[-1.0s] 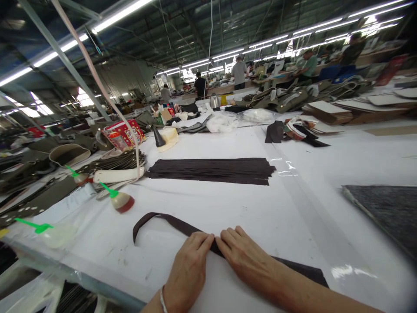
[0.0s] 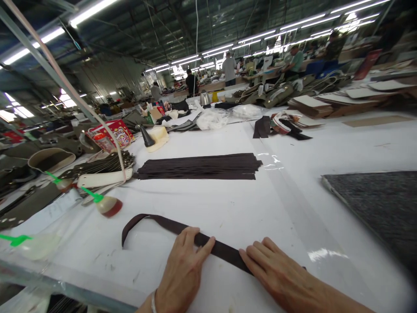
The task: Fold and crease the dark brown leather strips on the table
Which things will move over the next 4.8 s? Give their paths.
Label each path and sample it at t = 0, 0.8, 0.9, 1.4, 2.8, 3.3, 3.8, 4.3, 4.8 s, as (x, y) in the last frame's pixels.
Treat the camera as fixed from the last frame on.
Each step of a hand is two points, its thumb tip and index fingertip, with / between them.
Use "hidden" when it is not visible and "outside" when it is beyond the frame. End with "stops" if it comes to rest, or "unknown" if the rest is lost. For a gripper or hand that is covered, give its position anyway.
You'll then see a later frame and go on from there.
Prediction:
dark brown leather strip: (202, 241) (200, 238) (199, 240) (199, 238) (209, 248) (177, 245) (202, 173) (197, 175) (181, 177)
left hand: (196, 252)/(219, 236) (224, 272)/(244, 253) (222, 271)/(243, 252) (224, 271)/(254, 255) (167, 246)/(188, 229) (162, 253)/(161, 243) (156, 168)/(156, 171) (156, 161)/(159, 156) (208, 175)/(214, 171)
right hand: (260, 263)/(244, 259) (256, 266)/(249, 265) (261, 269)/(254, 268) (295, 285)/(277, 277) (311, 292)/(290, 275) unknown

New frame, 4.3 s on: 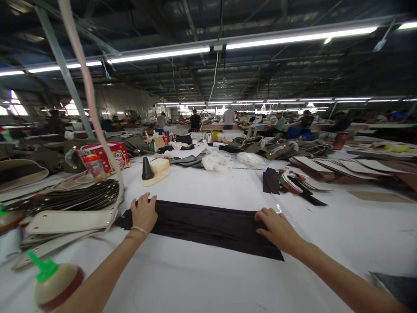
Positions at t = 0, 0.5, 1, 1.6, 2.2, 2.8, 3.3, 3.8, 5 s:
dark brown leather strip: (205, 238) (184, 238) hidden hidden hidden hidden hidden hidden hidden
left hand: (154, 206)/(158, 198) (219, 241)/(225, 233) (268, 264)/(272, 258) unknown
right hand: (261, 228)/(256, 223) (276, 266)/(268, 256) unknown

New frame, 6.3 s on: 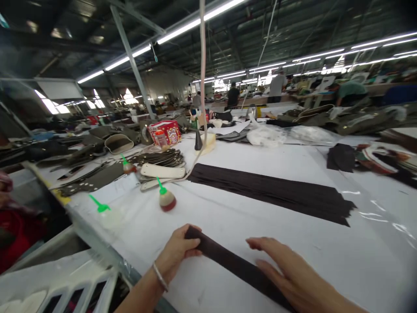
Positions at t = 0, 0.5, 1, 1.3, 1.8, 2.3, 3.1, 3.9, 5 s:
dark brown leather strip: (251, 275) (250, 266) (246, 264) (245, 263) (245, 262) (243, 261) (254, 268) (273, 287) outside
left hand: (204, 240)/(201, 232) (187, 239)/(193, 230) (187, 250)/(195, 239) (186, 250)/(195, 239) (186, 251)/(194, 239) (182, 250)/(192, 238) (183, 246)/(201, 236) (189, 249)/(211, 239) (224, 276)/(252, 263)
right hand: (262, 260)/(251, 244) (206, 240)/(200, 238) (206, 237)/(197, 237) (207, 240)/(195, 238) (205, 245)/(193, 238) (208, 245)/(189, 233) (213, 248)/(204, 246) (235, 263)/(226, 258) (289, 296)/(277, 292)

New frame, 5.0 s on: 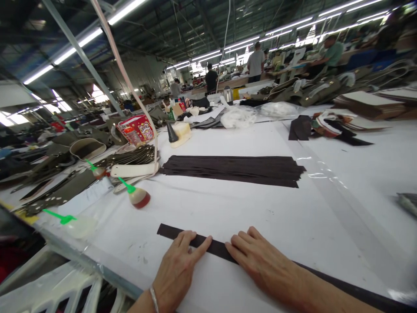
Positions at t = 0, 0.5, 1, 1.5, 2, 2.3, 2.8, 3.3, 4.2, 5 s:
dark brown leather strip: (264, 263) (276, 268) (279, 271) (292, 277) (285, 275) (287, 273) (280, 268) (277, 266) (283, 271) (273, 266)
left hand: (188, 253)/(211, 237) (185, 252)/(213, 240) (251, 278)/(271, 259) (246, 275)/(280, 263) (239, 269)/(267, 260) (288, 301)/(316, 290) (311, 311)/(326, 296) (299, 304)/(306, 290) (266, 267)/(289, 263) (257, 269)/(293, 263)
right hand: (240, 255)/(231, 255) (282, 269)/(272, 276) (287, 274)/(276, 270) (343, 295)/(326, 288) (358, 305)/(343, 305) (358, 305)/(340, 303) (323, 282)/(325, 295) (300, 274)/(296, 271) (308, 277)/(302, 274) (338, 293)/(321, 283)

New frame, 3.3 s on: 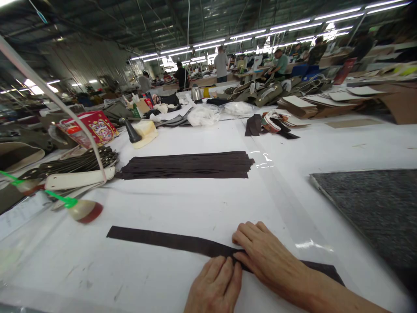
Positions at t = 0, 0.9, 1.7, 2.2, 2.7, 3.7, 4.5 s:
dark brown leather strip: (222, 251) (225, 254) (218, 252) (219, 252) (222, 257) (235, 260) (244, 260)
left hand: (231, 280)/(240, 265) (211, 255)/(230, 246) (207, 259)/(235, 244) (213, 256)/(243, 248) (229, 258)/(256, 254) (269, 273)/(299, 264) (282, 276)/(319, 267)
right hand: (240, 252)/(237, 251) (246, 254)/(240, 253) (262, 261)/(253, 256) (284, 266)/(269, 261) (305, 273)/(286, 264) (337, 284)/(315, 271) (372, 296)/(341, 279)

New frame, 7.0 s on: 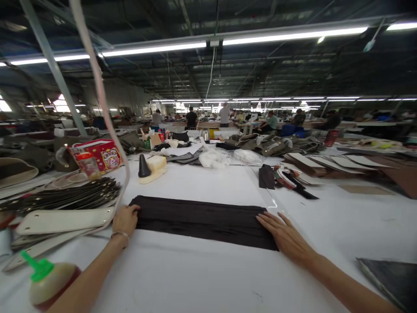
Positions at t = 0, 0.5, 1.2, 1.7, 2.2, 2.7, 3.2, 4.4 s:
dark brown leather strip: (202, 234) (212, 240) hidden hidden hidden hidden hidden hidden
right hand: (280, 231)/(257, 218) (324, 270)/(303, 254) outside unknown

